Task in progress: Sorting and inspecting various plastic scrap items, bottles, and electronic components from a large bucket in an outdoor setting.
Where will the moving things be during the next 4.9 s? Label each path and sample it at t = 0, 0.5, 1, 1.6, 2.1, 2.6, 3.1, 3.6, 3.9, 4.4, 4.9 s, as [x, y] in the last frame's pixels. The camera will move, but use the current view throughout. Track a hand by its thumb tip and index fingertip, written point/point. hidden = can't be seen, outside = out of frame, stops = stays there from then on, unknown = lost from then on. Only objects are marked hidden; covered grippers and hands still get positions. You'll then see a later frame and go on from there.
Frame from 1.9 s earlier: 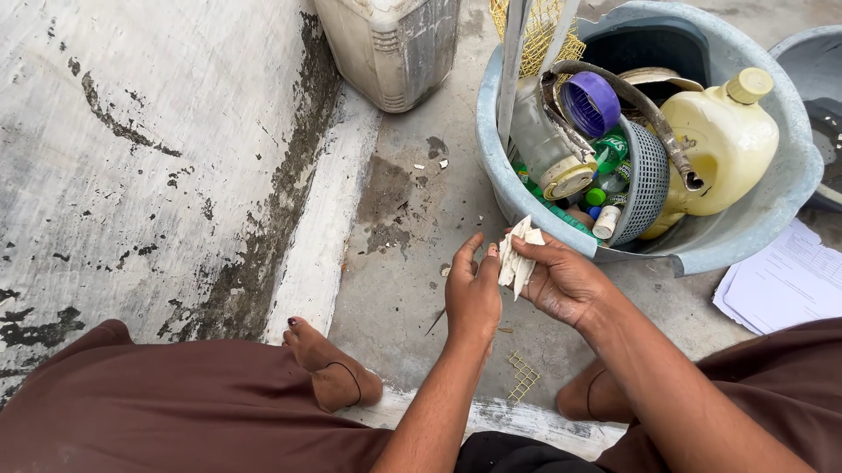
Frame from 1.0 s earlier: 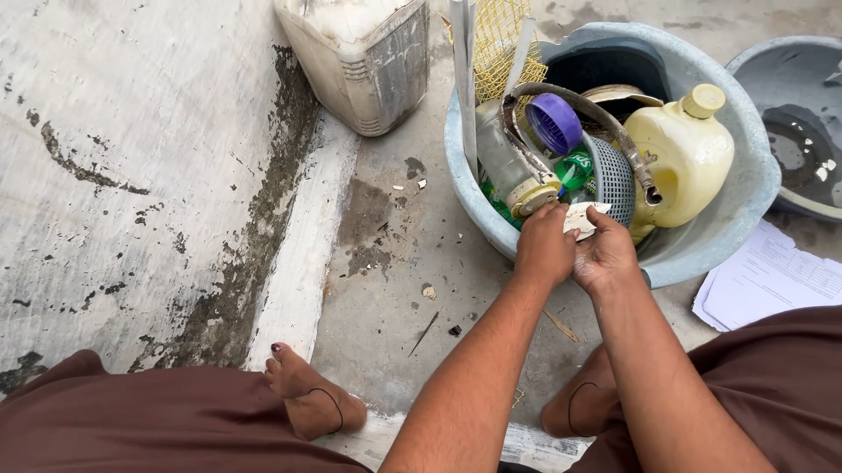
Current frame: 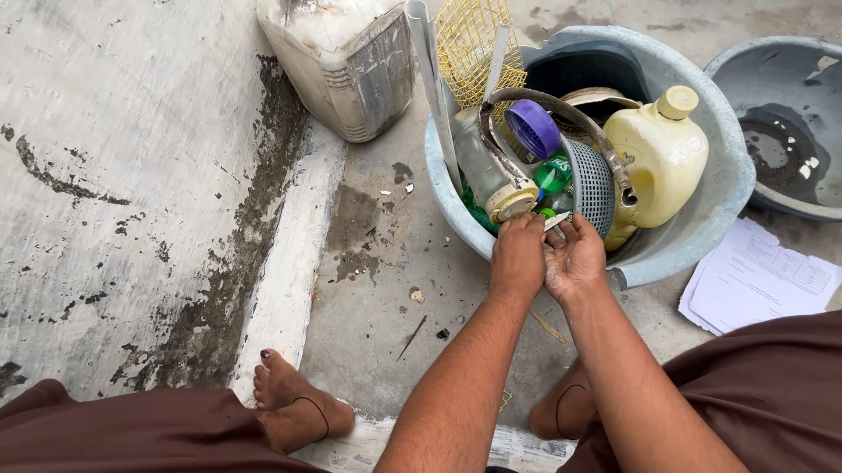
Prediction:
large dirty white plastic jar: [339, 60] [339, 60] [339, 60] [339, 60] [358, 46] [353, 55] [350, 112] [321, 256] [312, 291] [323, 250] [316, 244]
left hand: [537, 234]/[538, 218] [538, 238]/[538, 228] [457, 248]/[456, 215] [339, 152]/[337, 114] [354, 44]/[354, 16] [356, 41]/[354, 12] [341, 95]/[345, 90] [322, 187]/[310, 172] [326, 216]/[310, 208] [330, 180]/[318, 169] [287, 199]/[284, 187]
right hand: [576, 212]/[548, 212] [582, 215]/[545, 213] [464, 246]/[477, 225] [367, 161]/[379, 119] [360, 59]/[360, 1] [352, 65]/[356, 9] [351, 119]/[356, 102] [329, 211]/[337, 181] [339, 243]/[330, 208] [334, 238]/[340, 162] [354, 228]/[357, 174]

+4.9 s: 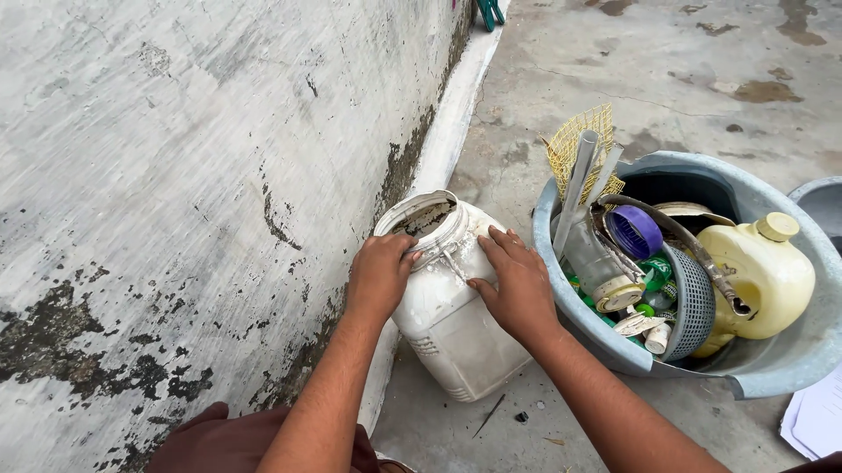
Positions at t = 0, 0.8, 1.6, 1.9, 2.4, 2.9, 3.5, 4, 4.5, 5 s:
large dirty white plastic jar: [454, 300] [456, 313] [470, 309] [474, 307] [473, 327] [473, 322] [464, 320] [476, 319] [492, 350] [500, 345]
left hand: [417, 254]/[414, 244] [449, 240]/[437, 246] [431, 251]/[425, 248] [440, 253]/[438, 251] [434, 260]/[429, 261] [423, 268]/[418, 251] [419, 274]/[403, 272] [427, 264]/[415, 268] [435, 279]/[423, 269] [468, 304]/[440, 299]
right hand: [472, 287]/[483, 240] [479, 278]/[486, 252] [474, 285]/[488, 244] [470, 320]/[496, 264] [447, 345]/[479, 274] [450, 342]/[476, 275] [469, 360]/[511, 286] [486, 340]/[505, 289] [486, 344]/[502, 290] [498, 321]/[527, 278]

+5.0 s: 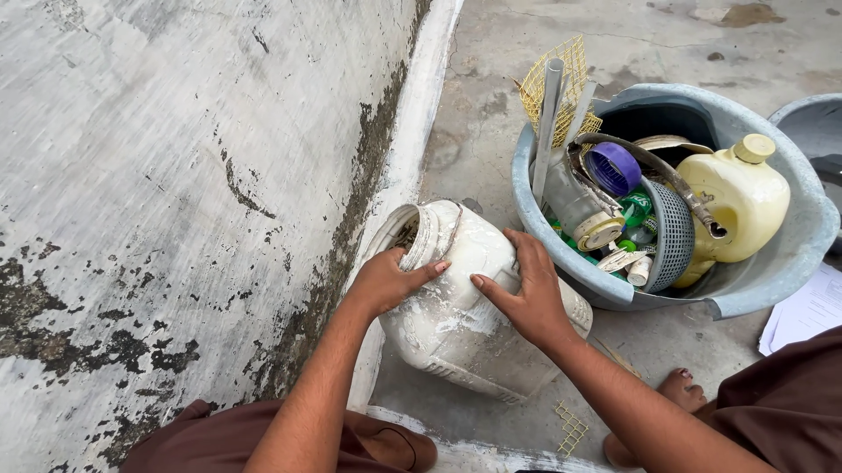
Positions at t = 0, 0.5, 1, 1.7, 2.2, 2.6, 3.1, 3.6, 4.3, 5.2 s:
large dirty white plastic jar: [471, 302] [472, 301] [474, 300] [476, 300] [478, 298] [472, 291] [455, 310] [445, 316] [453, 302] [452, 296]
left hand: [446, 267]/[421, 266] [455, 279]/[402, 258] [459, 285]/[401, 260] [454, 281]/[402, 260] [458, 278]/[419, 271] [414, 292]/[389, 273] [441, 271]/[408, 281] [433, 278]/[391, 250] [443, 283]/[410, 257] [435, 253]/[413, 255]
right hand: [476, 282]/[504, 236] [470, 286]/[504, 239] [471, 276]/[507, 242] [487, 267]/[505, 237] [485, 268]/[502, 240] [493, 258]/[505, 230] [488, 260]/[502, 231] [442, 310]/[466, 248] [440, 337]/[461, 242] [455, 311]/[481, 225]

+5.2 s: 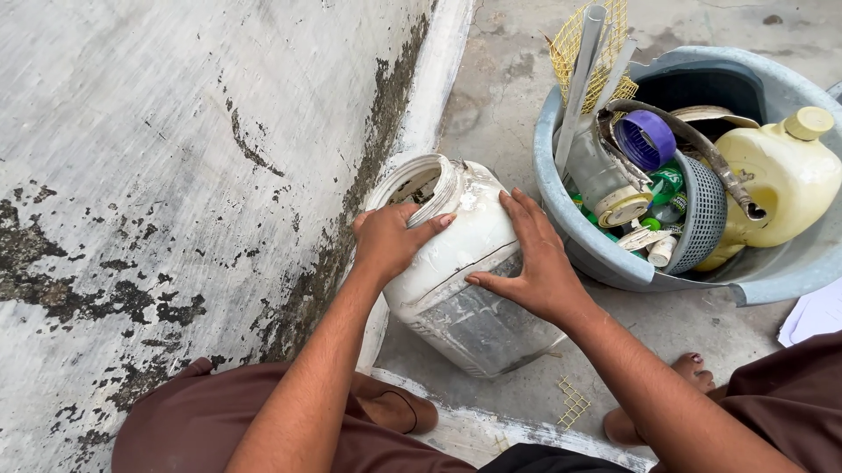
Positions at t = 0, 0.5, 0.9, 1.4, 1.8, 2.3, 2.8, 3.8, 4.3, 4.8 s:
large dirty white plastic jar: [467, 267] [470, 280] [466, 278] [464, 269] [465, 265] [469, 259] [468, 254] [470, 290] [472, 284] [471, 276]
left hand: [452, 221]/[428, 222] [438, 200]/[420, 221] [456, 226]/[439, 229] [461, 254]/[442, 210] [463, 246]/[433, 205] [448, 264]/[430, 232] [454, 243]/[444, 231] [449, 221]/[438, 224] [460, 268]/[418, 224] [461, 251]/[419, 224]
right hand: [469, 282]/[503, 193] [465, 283]/[504, 193] [476, 278]/[509, 191] [479, 291]/[504, 197] [476, 301]/[494, 204] [488, 272]/[513, 196] [477, 269]/[504, 200] [467, 295]/[501, 202] [477, 278]/[513, 196] [459, 304]/[505, 205]

